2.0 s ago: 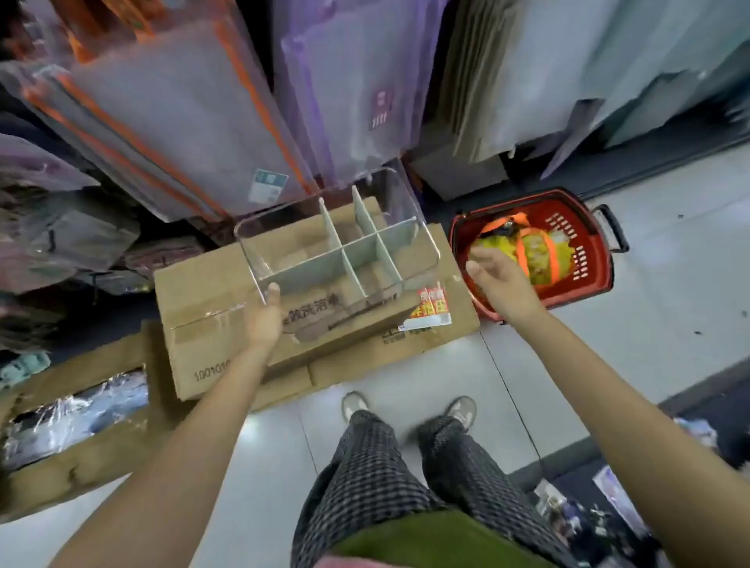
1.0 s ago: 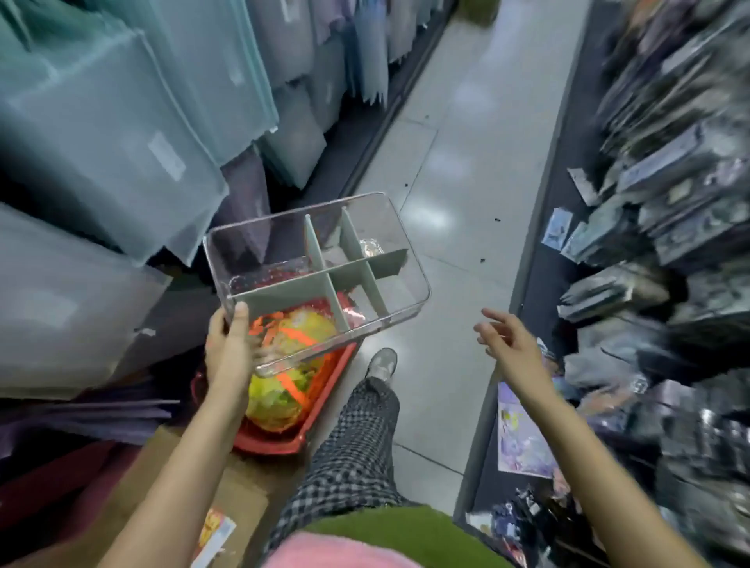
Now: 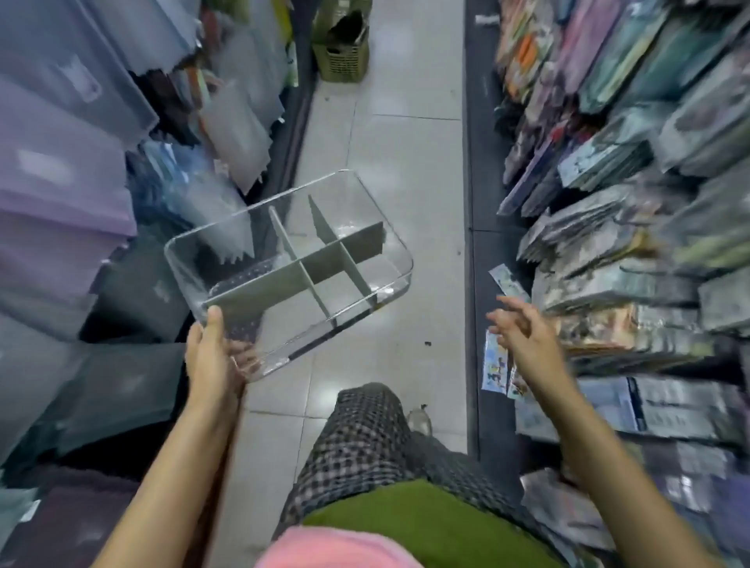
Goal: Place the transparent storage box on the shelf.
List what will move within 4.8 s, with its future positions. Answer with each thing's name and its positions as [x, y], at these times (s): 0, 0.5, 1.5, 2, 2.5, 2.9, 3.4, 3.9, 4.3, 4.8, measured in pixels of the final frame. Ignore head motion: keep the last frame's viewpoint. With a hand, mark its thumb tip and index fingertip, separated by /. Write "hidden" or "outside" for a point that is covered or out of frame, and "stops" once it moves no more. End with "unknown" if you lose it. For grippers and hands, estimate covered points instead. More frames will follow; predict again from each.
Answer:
transparent storage box with dividers: [289, 272] [276, 24] outside outside outside outside outside outside outside outside
left hand: [214, 305]/[224, 317] [230, 57]/[236, 69] outside outside outside outside outside outside outside outside
right hand: [494, 312]/[492, 300] [444, 50]/[444, 47] outside outside outside outside outside outside outside outside

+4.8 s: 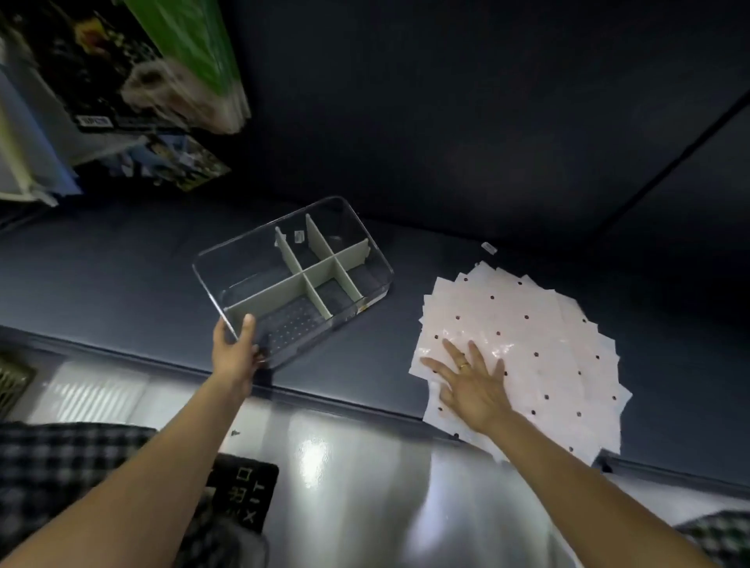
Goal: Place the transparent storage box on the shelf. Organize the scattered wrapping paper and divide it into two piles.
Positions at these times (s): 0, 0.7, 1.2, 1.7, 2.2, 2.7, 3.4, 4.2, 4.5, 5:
transparent storage box with dividers: [294, 279] [298, 282] [328, 256] [358, 258] stops
fanned pile of polka-dot wrapping bags: [521, 361] [572, 358] [636, 353] stops
large polka-dot wrapping bag: hidden hidden hidden [667, 336] [495, 378] [465, 416] [419, 344] [417, 337] [433, 349] hidden
large polka-dot wrapping bag: hidden hidden hidden hidden hidden hidden hidden [636, 363] [557, 395] [419, 349]
left hand: [250, 314]/[238, 314] [360, 350]/[324, 307] [343, 330]/[316, 296] [341, 303]/[320, 290] [444, 377]/[418, 330] [435, 327]/[478, 299] [355, 318]/[351, 303] [452, 385]/[442, 343] [516, 389]/[489, 343] [362, 318]/[356, 290]
right hand: [445, 384]/[425, 354] [470, 392]/[466, 359] [574, 394]/[566, 378] [655, 381]/[646, 383] [475, 437]/[463, 431] [460, 350]/[467, 351] [496, 307]/[512, 293] [574, 370]/[577, 384] [512, 326]/[500, 335] [640, 363]/[667, 347]

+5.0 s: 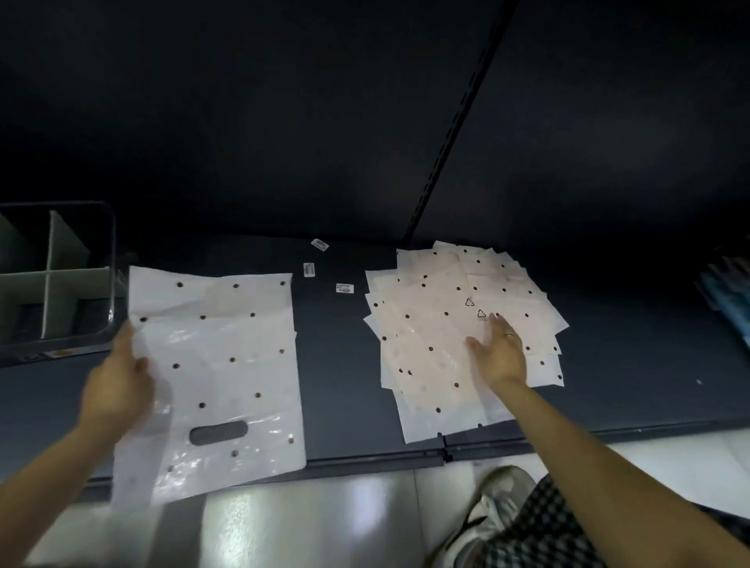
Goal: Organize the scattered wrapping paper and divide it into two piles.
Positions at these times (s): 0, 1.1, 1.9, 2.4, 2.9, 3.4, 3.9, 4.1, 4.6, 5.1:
small polka-dot wrapping bag: hidden [329, 390] [365, 366] [365, 371] stops
large polka-dot wrapping bag: hidden hidden [474, 324] [324, 374] [214, 378] [202, 367] hidden hidden hidden hidden
large polka-dot wrapping bag: hidden hidden hidden hidden [467, 332] [328, 389] [226, 390] [204, 385] [204, 385] hidden
large polka-dot wrapping bag: hidden hidden hidden hidden hidden hidden hidden [467, 330] [292, 353] [200, 382]
left hand: [139, 357]/[130, 321] [287, 372]/[267, 331] [367, 391]/[364, 358] [274, 367]/[265, 333] [162, 397]/[169, 382] [270, 346]/[266, 350] [135, 403]/[170, 382] [158, 401]/[173, 386] [260, 339]/[266, 345] [132, 390]/[98, 357]
right hand: [471, 337]/[493, 316] [386, 380]/[398, 336] [467, 329]/[461, 327] [376, 399]/[369, 368] [479, 335]/[474, 344] [336, 426]/[318, 414] [467, 346]/[472, 337] [471, 333]/[472, 345] [293, 357]/[288, 358] [441, 331]/[451, 316]

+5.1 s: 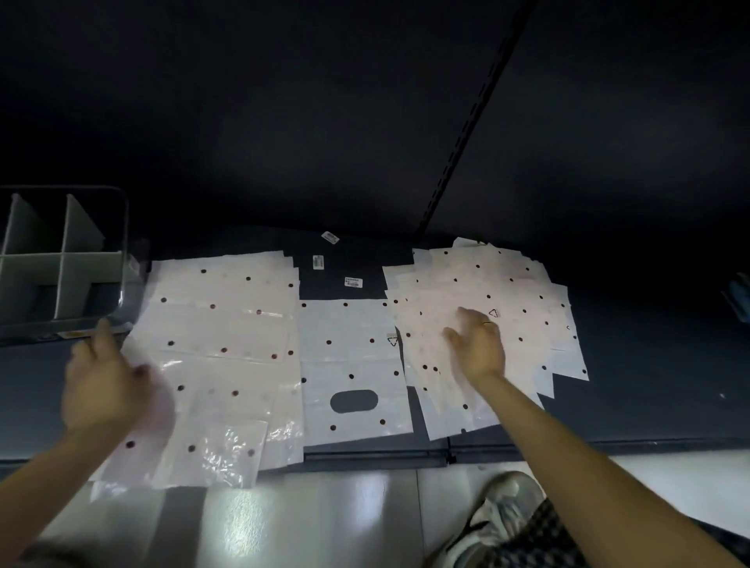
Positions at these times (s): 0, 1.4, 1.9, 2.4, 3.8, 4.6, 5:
large polka-dot wrapping bag: [205, 369] [193, 360] [193, 360] [193, 360] hidden hidden hidden
small polka-dot wrapping bag: hidden [350, 371] [318, 357] [347, 368] [352, 366] [352, 366] hidden
large polka-dot wrapping bag: hidden hidden hidden hidden [227, 356] [198, 363] [198, 363]
small polka-dot wrapping bag: hidden hidden hidden hidden hidden [441, 346] [342, 369]
left hand: [138, 374]/[107, 339] [321, 332]/[328, 343] [271, 350]/[304, 345] [328, 387]/[327, 359] [162, 372]/[163, 335] [281, 369]/[278, 338] [310, 385]/[316, 370]
right hand: [449, 329]/[460, 314] [363, 340]/[383, 316] [360, 352]/[370, 366] [382, 343]/[385, 320] [438, 340]/[435, 323] [402, 355]/[389, 348] [371, 379]/[370, 368]

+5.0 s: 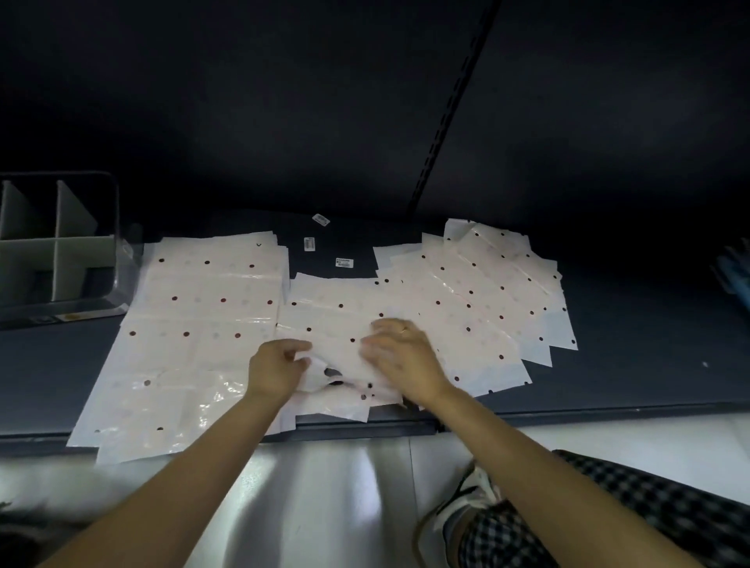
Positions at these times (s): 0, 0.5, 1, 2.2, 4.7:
small polka-dot wrapping bag: hidden [457, 317] [431, 298] [345, 351] [345, 351]
left hand: [304, 361]/[310, 347] [309, 362]/[306, 348] [326, 320]/[324, 310] [148, 334]/[167, 333] [185, 285]/[195, 247]
right hand: [362, 354]/[362, 344] [471, 318]/[468, 318] [416, 316]/[406, 313] [496, 326]/[492, 325] [494, 317]/[491, 318]

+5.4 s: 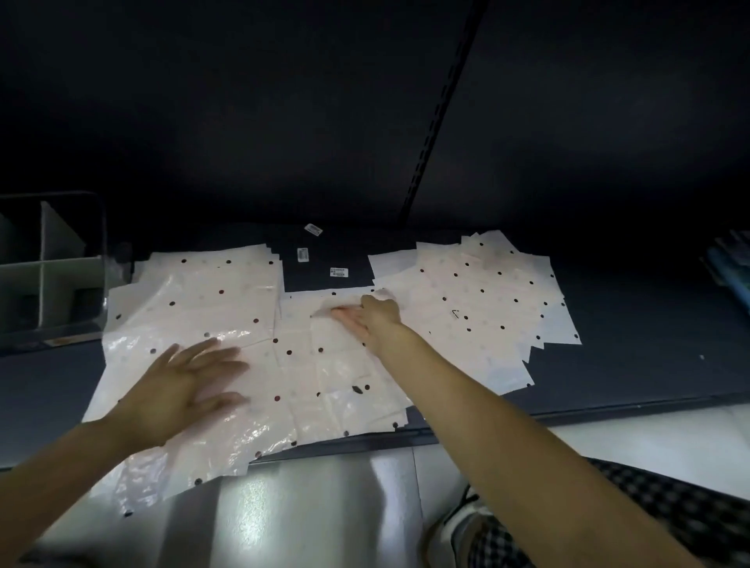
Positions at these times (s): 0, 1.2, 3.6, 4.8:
small polka-dot wrapping bag: [352, 369] [308, 354] hidden hidden
small polka-dot wrapping bag: hidden [375, 378] [350, 376] hidden
large polka-dot wrapping bag: hidden hidden [177, 383] [187, 368]
small polka-dot wrapping bag: hidden hidden [490, 307] [354, 373]
left hand: [237, 398]/[249, 357] [360, 382]/[353, 360] [205, 282]/[209, 240] [322, 375]/[322, 356]
right hand: [360, 299]/[359, 299] [378, 300]/[381, 301] [479, 317]/[481, 324] [468, 330]/[463, 336]

